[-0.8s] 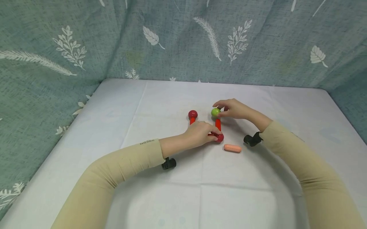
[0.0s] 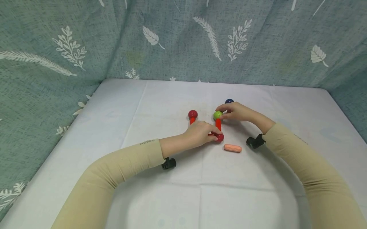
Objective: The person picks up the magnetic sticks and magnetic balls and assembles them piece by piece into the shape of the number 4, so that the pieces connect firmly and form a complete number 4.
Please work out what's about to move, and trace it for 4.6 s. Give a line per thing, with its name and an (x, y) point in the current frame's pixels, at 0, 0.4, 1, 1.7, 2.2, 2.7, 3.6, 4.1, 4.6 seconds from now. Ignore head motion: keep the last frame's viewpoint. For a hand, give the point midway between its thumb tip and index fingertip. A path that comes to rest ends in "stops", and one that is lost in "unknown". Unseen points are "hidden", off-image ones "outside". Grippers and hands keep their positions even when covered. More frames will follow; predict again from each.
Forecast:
peach magnetic stick: (233, 148) (233, 148) (233, 148) (233, 148) (231, 148) (226, 151) (222, 150) stops
left hand: (212, 136) (212, 136) (212, 136) (187, 135) stops
right hand: (212, 115) (212, 116) (211, 115) (226, 137) (223, 151) (218, 150) (216, 149) (213, 149) (218, 146)

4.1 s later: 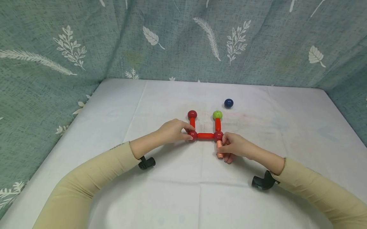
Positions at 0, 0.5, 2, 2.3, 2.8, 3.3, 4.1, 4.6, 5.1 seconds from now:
dark blue magnetic ball: (229, 103) (229, 103) (228, 104) (229, 103) (232, 126) (225, 161) (222, 164) stops
left hand: (187, 135) (186, 135) (187, 135) (187, 135) (187, 136) (186, 135) (186, 135) (205, 132) (213, 135)
right hand: (213, 148) (218, 145) (220, 104) (221, 104) (224, 127) (217, 162) (216, 166) stops

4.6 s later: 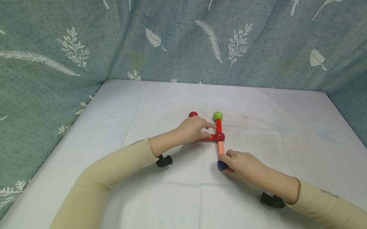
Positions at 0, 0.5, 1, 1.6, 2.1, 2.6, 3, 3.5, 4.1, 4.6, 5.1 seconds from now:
left hand: (206, 133) (214, 136) (213, 135) (212, 134) (182, 118) (185, 132) (186, 134) (187, 133) (187, 133) (190, 131) (208, 137)
right hand: (216, 167) (217, 167) (219, 165) (217, 165) (229, 145) (216, 153) (215, 153) (215, 141) (214, 140) (213, 142) (212, 154)

